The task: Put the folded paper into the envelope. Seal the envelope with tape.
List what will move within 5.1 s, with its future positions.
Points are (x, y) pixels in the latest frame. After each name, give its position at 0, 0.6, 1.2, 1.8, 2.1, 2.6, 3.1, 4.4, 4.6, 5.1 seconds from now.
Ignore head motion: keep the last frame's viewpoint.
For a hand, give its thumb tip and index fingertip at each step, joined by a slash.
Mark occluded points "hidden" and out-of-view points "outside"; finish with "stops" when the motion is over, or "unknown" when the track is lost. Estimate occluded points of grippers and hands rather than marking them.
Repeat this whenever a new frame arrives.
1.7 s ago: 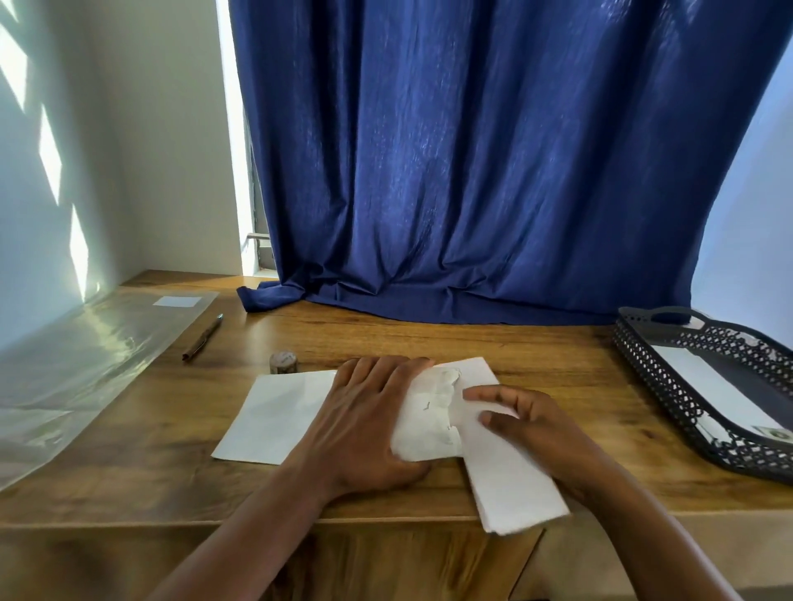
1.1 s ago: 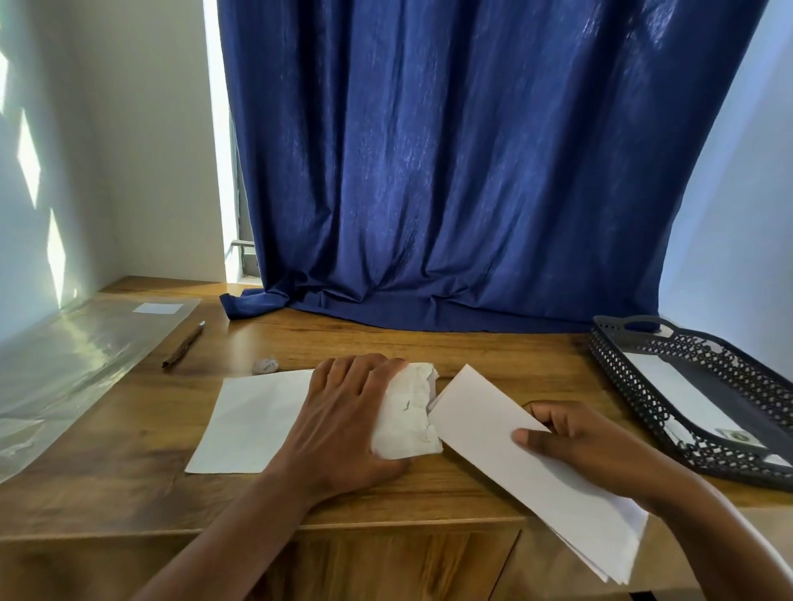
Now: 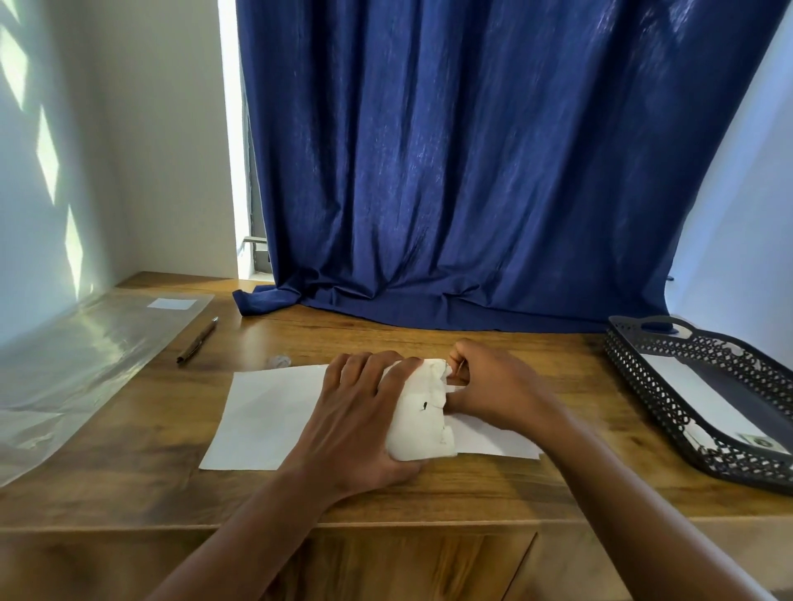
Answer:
white envelope: (330, 414) (324, 413) (332, 412) (336, 431) (343, 437) (399, 437) (395, 437) (388, 427) (379, 440) (382, 440)
folded white paper: (477, 436) (471, 414) hidden hidden hidden hidden hidden hidden hidden hidden
left hand: (434, 467)/(415, 362) (431, 458)/(409, 357) (431, 462)/(414, 360) (430, 438)/(405, 370) (409, 413)/(406, 366) (396, 427)/(398, 380) (366, 435)/(355, 388) (295, 408)/(279, 374) (291, 421)/(260, 367) (278, 384)/(252, 338)
right hand: (424, 403)/(450, 378) (515, 413)/(517, 440) (426, 426)/(424, 443) (431, 419)/(414, 384) (418, 455)/(394, 427) (411, 419)/(402, 386) (398, 437)/(398, 394) (460, 409)/(466, 383) (448, 420)/(485, 363) (444, 425)/(448, 387)

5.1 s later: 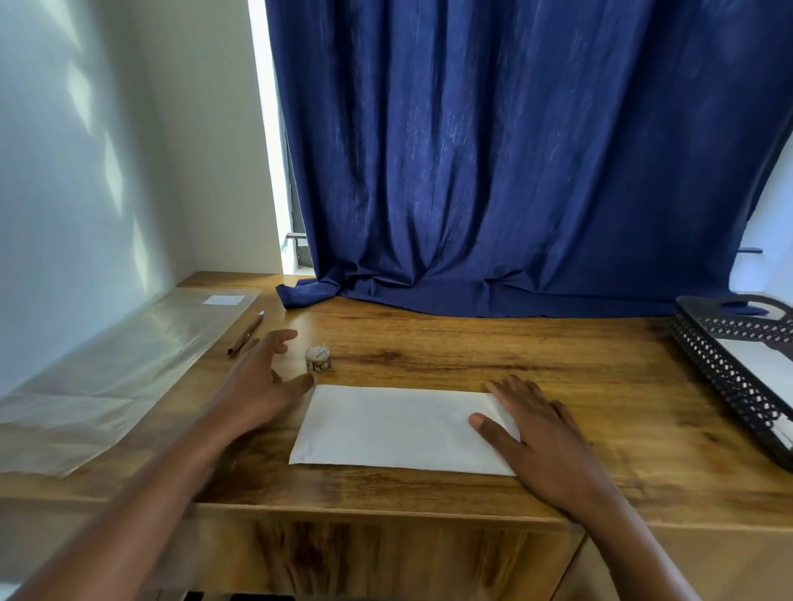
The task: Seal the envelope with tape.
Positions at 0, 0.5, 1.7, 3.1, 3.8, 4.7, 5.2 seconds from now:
small tape roll: (318, 359) (343, 346) (436, 393) (398, 365) hidden (262, 358) (262, 358)
small piece of tape: hidden hidden hidden (466, 395) (452, 413) (518, 385) (481, 408)
left hand: (318, 375)/(293, 331) (362, 350)/(344, 323) (446, 415)/(437, 358) (408, 381)/(403, 343) (307, 354)/(292, 310) (472, 424)/(472, 389) (477, 425)/(472, 391)
right hand: (483, 417)/(489, 377) (496, 400)/(502, 364) (456, 408)/(453, 395) (480, 391)/(476, 388) (463, 405)/(457, 401) (517, 373)/(511, 376) (475, 406)/(478, 402)

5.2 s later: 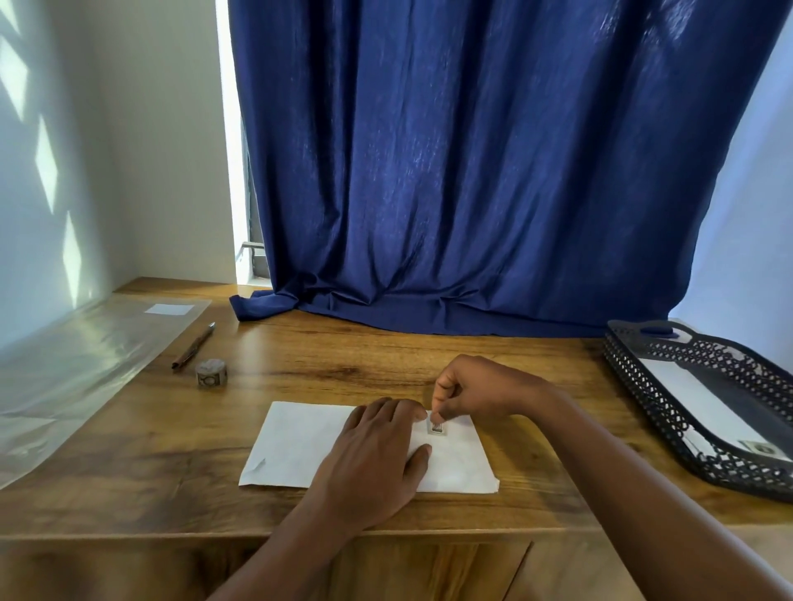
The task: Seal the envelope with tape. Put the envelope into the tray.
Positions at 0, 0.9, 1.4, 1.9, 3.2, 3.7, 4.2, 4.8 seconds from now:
white envelope: (369, 446) (372, 446) (372, 446) (371, 447) (581, 408) (752, 381) (723, 407) (736, 412)
small piece of tape: (436, 424) (439, 427) (439, 428) (436, 426) (647, 412) outside hidden hidden
left hand: (432, 440)/(428, 407) (429, 445)/(443, 419) (429, 445)/(440, 422) (432, 447)/(433, 428) (464, 396)/(445, 353) (536, 448)/(512, 404) (538, 448)/(512, 405) (393, 394)/(393, 376)
right hand: (431, 422)/(433, 418) (431, 426)/(432, 406) (425, 419)/(434, 401) (431, 427)/(436, 400) (593, 386)/(588, 382) (761, 378)/(780, 385) (730, 412)/(765, 404) (414, 411)/(412, 388)

